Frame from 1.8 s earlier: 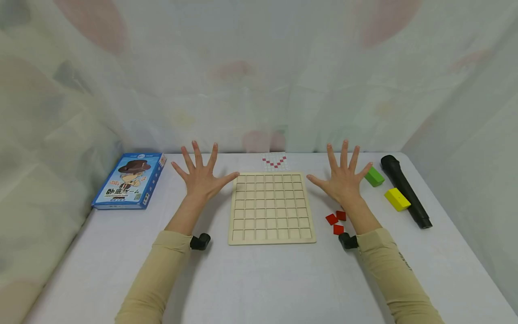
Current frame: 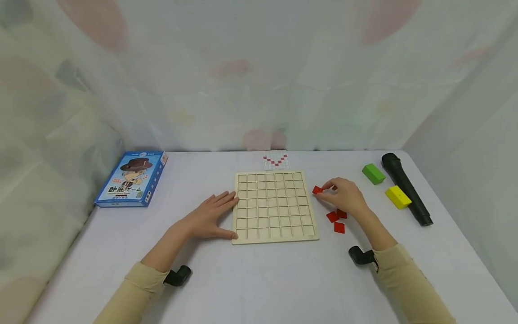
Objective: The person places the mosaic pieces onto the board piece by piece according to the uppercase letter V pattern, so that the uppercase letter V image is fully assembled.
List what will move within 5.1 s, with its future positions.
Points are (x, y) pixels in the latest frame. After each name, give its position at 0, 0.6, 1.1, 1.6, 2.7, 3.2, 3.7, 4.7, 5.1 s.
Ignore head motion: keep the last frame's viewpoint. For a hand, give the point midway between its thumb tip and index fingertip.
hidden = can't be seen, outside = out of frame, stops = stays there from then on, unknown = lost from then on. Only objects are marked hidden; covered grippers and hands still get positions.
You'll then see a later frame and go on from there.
red square mosaic tile: (317, 190) (285, 212) (275, 220) stops
red square mosaic tile: (333, 217) (333, 217) (333, 217) (333, 217) (331, 215) (326, 214) (325, 212) (273, 211) (263, 211)
right hand: (316, 194) (283, 216) (272, 224) (276, 220) (327, 217) (323, 217) (325, 216) (271, 215) (262, 214)

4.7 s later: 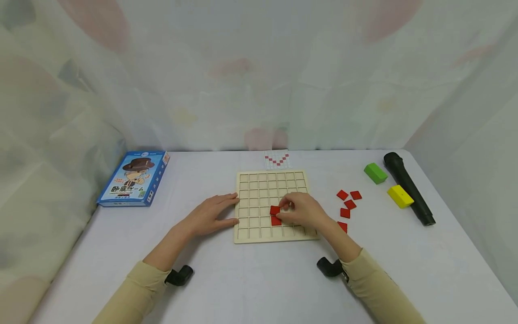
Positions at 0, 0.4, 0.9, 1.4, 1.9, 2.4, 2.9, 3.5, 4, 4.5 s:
red square mosaic tile: (275, 211) (265, 211) stops
red square mosaic tile: (342, 194) (342, 194) (342, 194) (345, 193) (348, 192) (345, 193) (330, 194) (322, 194) (293, 197) (268, 201)
right hand: (273, 214) (264, 214) (269, 207) (316, 197) (338, 193) (337, 193) (328, 195) (318, 195) (289, 198) (264, 203)

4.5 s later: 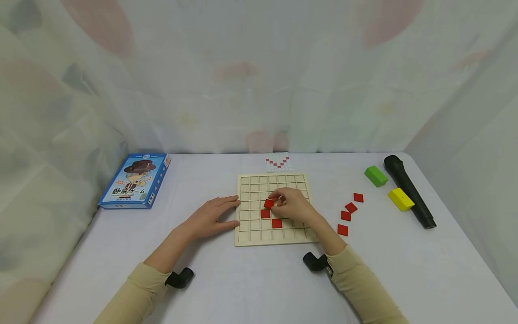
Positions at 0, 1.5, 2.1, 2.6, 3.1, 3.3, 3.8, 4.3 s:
red square mosaic tile: (269, 203) (255, 205) stops
red square mosaic tile: (350, 207) (350, 207) (350, 207) (350, 207) (350, 207) (352, 207) (346, 204) (330, 201)
right hand: (265, 205) (276, 201) (257, 207) (296, 202) (343, 205) (347, 207) (343, 205) (326, 202)

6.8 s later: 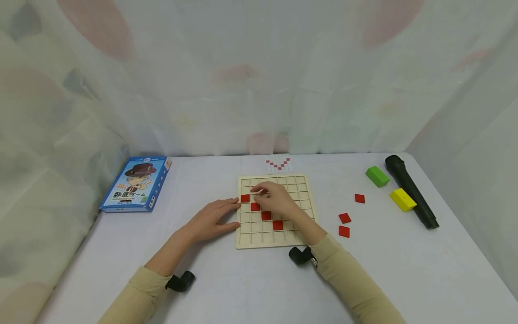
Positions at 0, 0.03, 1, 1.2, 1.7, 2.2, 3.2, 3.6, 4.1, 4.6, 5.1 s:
red square mosaic tile: (360, 198) (360, 198) (361, 197) (361, 197) (352, 197) (350, 197) (306, 202) (292, 210) (287, 214) stops
right hand: (248, 195) (250, 195) (335, 195) (347, 196) (347, 197) (346, 197) (300, 205) (286, 211) (282, 213) (302, 209) (337, 213)

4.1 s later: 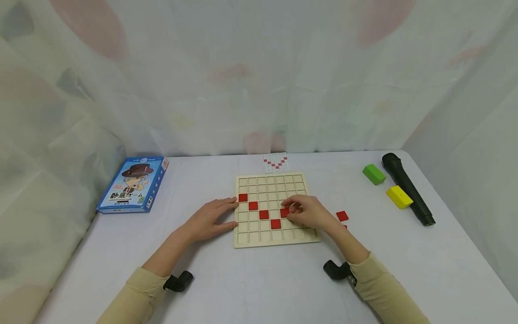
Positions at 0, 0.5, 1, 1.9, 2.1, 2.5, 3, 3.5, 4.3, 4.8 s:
red square mosaic tile: (342, 216) (342, 216) (341, 215) (337, 212) (334, 210) (320, 206) (303, 203) (294, 203) stops
right hand: (280, 212) (300, 208) (335, 212) (336, 214) (333, 213) (319, 209) (301, 206) (290, 205) (294, 203) (315, 217)

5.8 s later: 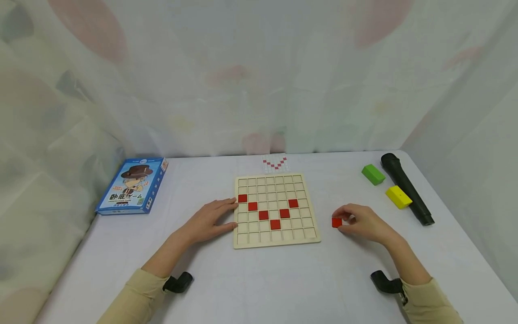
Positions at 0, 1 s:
red square mosaic tile: (337, 222) (313, 200)
right hand: (332, 224) (308, 203)

